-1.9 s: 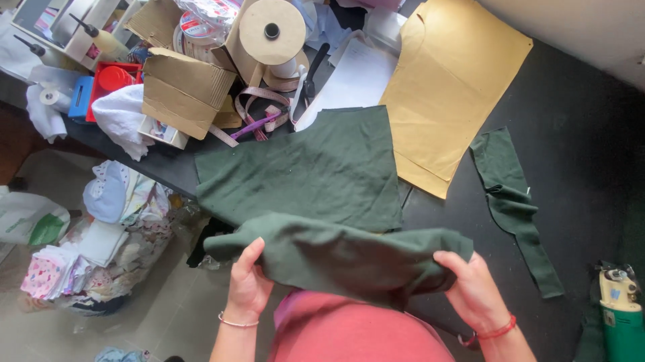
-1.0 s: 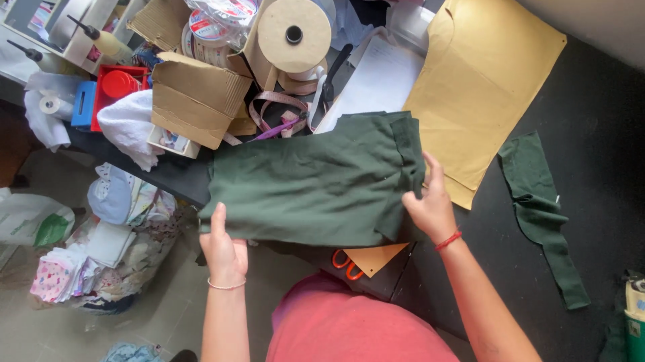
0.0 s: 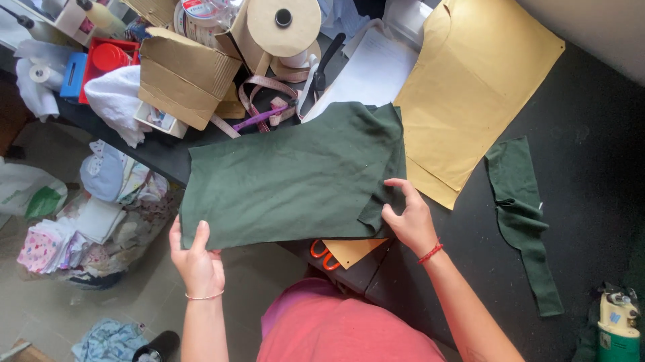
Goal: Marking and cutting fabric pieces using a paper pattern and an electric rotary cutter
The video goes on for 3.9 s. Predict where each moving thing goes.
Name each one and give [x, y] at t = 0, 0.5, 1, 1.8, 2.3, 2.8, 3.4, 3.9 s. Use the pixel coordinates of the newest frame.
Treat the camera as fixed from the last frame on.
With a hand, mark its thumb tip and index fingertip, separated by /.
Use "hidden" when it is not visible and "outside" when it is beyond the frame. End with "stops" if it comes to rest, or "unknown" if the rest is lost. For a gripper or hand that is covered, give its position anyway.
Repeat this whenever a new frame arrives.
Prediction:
cut dark green fabric panel: [300, 181] [309, 174] [298, 164] [301, 161] [296, 147] [297, 152] [305, 168] [303, 165]
left hand: [204, 223]/[182, 215] [279, 170]/[281, 161] [322, 129]/[317, 116] [327, 124]/[320, 105] [329, 116]/[327, 123] [321, 120]/[322, 107] [327, 116]/[319, 105] [328, 123]/[321, 104]
right hand: [384, 208]/[385, 182] [382, 164]/[401, 155] [379, 124]/[401, 98] [377, 118]/[401, 101] [357, 128]/[363, 86] [373, 134]/[373, 121] [375, 116]/[389, 103] [377, 117]/[397, 107]

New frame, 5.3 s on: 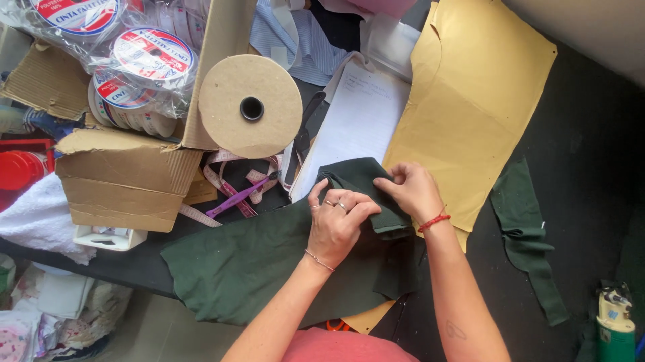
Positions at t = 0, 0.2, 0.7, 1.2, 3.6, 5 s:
cut dark green fabric panel: [302, 256] [302, 258] [300, 253] [314, 250] [290, 227] [290, 227]
narrow green fabric scrap: [525, 237] [525, 237] [525, 237] [525, 237] [490, 210] [262, 98]
left hand: [360, 201]/[377, 209] [365, 190]/[379, 197] [361, 178]/[364, 176] [268, 256]/[263, 242] outside [364, 194]/[325, 181]
right hand: [375, 184]/[387, 178] [388, 184]/[403, 180] [410, 176]/[420, 167] [387, 179]/[396, 171] [544, 299]/[559, 293] [602, 357]/[634, 345]

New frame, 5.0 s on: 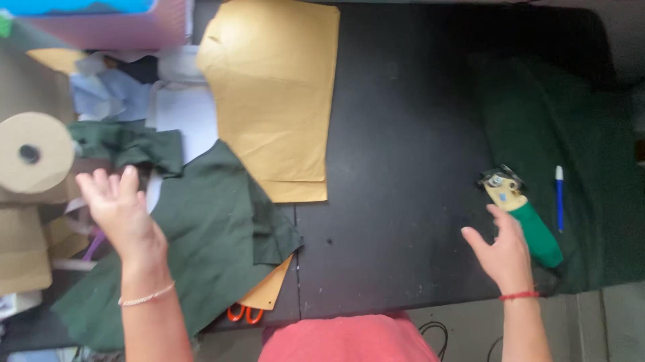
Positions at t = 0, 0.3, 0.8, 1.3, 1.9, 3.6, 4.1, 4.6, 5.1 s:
green electric rotary cutter: [524, 219] [526, 211] [440, 238] [350, 244] stops
blue pen with white cap: [559, 198] [559, 198] [559, 198] [559, 198] [553, 219] outside outside outside outside
large dark green fabric sheet: [564, 171] [564, 171] [564, 171] [564, 171] [564, 171] [557, 161] outside [554, 160] [518, 166]
left hand: [137, 172]/[95, 175] [260, 209]/[241, 189] [329, 248]/[323, 230] [198, 335]/[198, 334] [413, 289]/[412, 275] [457, 187]/[456, 185] [532, 125]/[528, 90] [471, 264]/[459, 256] [442, 275]/[420, 273]
right hand: [468, 233]/[491, 211] [510, 231]/[541, 207] [422, 247]/[453, 230] [337, 246]/[368, 228] [536, 209]/[550, 220] outside unknown

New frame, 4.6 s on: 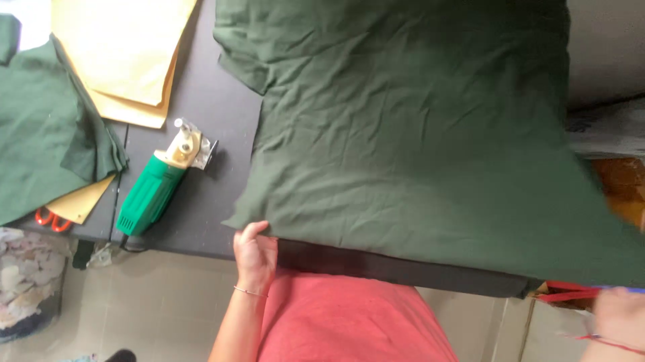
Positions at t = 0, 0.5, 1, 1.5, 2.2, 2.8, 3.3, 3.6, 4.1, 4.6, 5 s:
blue pen with white cap: [633, 291] [569, 314] [514, 221] [403, 204] [456, 201] [478, 246] [467, 257] [462, 256] [463, 255] [461, 255] [470, 249]
large dark green fabric sheet: [413, 136] [409, 143] [405, 124] [410, 103] stops
tan paper pattern with label: [121, 45] [121, 45] [121, 45] outside [330, 124] [365, 198] [360, 195] [352, 189] stops
left hand: [267, 222]/[260, 211] [247, 229]/[232, 223] [314, 200]/[297, 166] [121, 75]/[114, 86] [412, 219]/[414, 209] [254, 233]/[247, 224] [248, 234]/[246, 233] [240, 225]/[238, 226] [242, 222]/[238, 225] [246, 224]/[241, 224] [267, 221]/[273, 204]
right hand: [622, 275]/[634, 253] [590, 293]/[579, 305] [510, 197]/[492, 199] [391, 191]/[381, 192] [491, 192]/[451, 160] [465, 232]/[468, 237] [452, 247]/[456, 254] [445, 244]/[452, 243] [446, 243]/[453, 240] [441, 246]/[452, 240] [449, 237]/[458, 234]

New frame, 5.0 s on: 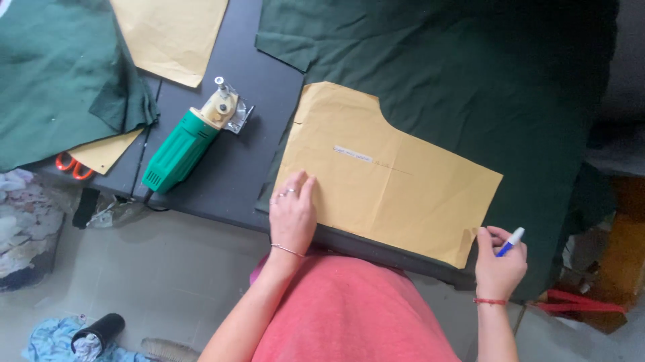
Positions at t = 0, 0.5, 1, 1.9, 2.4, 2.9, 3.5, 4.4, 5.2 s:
blue pen with white cap: [507, 245] [326, 114] [314, 130] [312, 100] [328, 60] [366, 69] [410, 98] [474, 165] [523, 205]
left hand: [305, 195]/[313, 179] [329, 213]/[315, 173] [326, 208]/[313, 172] [325, 211]/[313, 171] [315, 201]/[315, 172] [321, 116]/[323, 97] [324, 109]/[340, 79] [376, 160]/[379, 96] [471, 237]/[496, 185]
right hand: [482, 232]/[492, 231] [309, 122]/[308, 94] [291, 134]/[286, 126] [293, 119]/[291, 114] [306, 74]/[309, 76] [341, 68]/[343, 65] [386, 89]/[388, 87] [457, 153]/[458, 147] [516, 192]/[522, 183]

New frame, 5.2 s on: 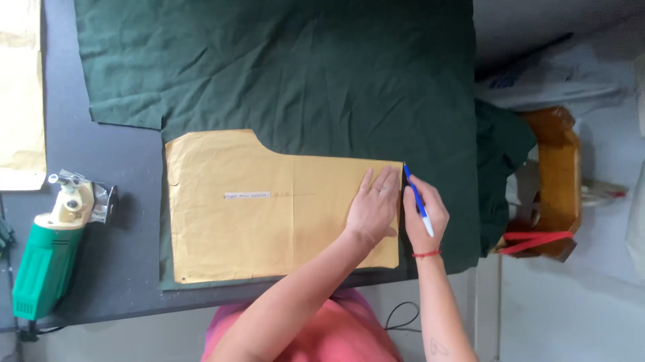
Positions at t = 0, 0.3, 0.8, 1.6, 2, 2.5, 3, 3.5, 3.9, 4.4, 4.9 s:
green electric rotary cutter: [52, 251] [52, 251] [52, 251] [52, 251] [52, 251] [52, 251] [52, 251] [52, 251] [52, 242] [64, 263] [363, 290]
blue pen with white cap: [418, 199] [411, 222] [444, 308] [211, 274] [309, 263] [405, 252] [445, 197] [431, 195] stops
tan paper pattern with label: [282, 211] [282, 211] [282, 211] [282, 211] [282, 211] [282, 211] [284, 204] outside outside outside outside
left hand: [393, 236]/[398, 178] [383, 247]/[400, 175] [388, 248]/[397, 185] [174, 280]/[187, 278] [174, 283]/[189, 278] [179, 278]/[191, 276] [198, 253]/[167, 258] outside outside [93, 322]/[35, 321] outside/[319, 357]
right hand: [409, 187]/[410, 177] [406, 210]/[406, 198] [433, 289]/[438, 280] [191, 295]/[183, 295] [290, 279]/[282, 280] [384, 268]/[378, 266] [432, 209]/[448, 229] [247, 279]/[246, 261] [24, 281]/[81, 243] [11, 291]/[70, 250] [346, 318]/[343, 274]

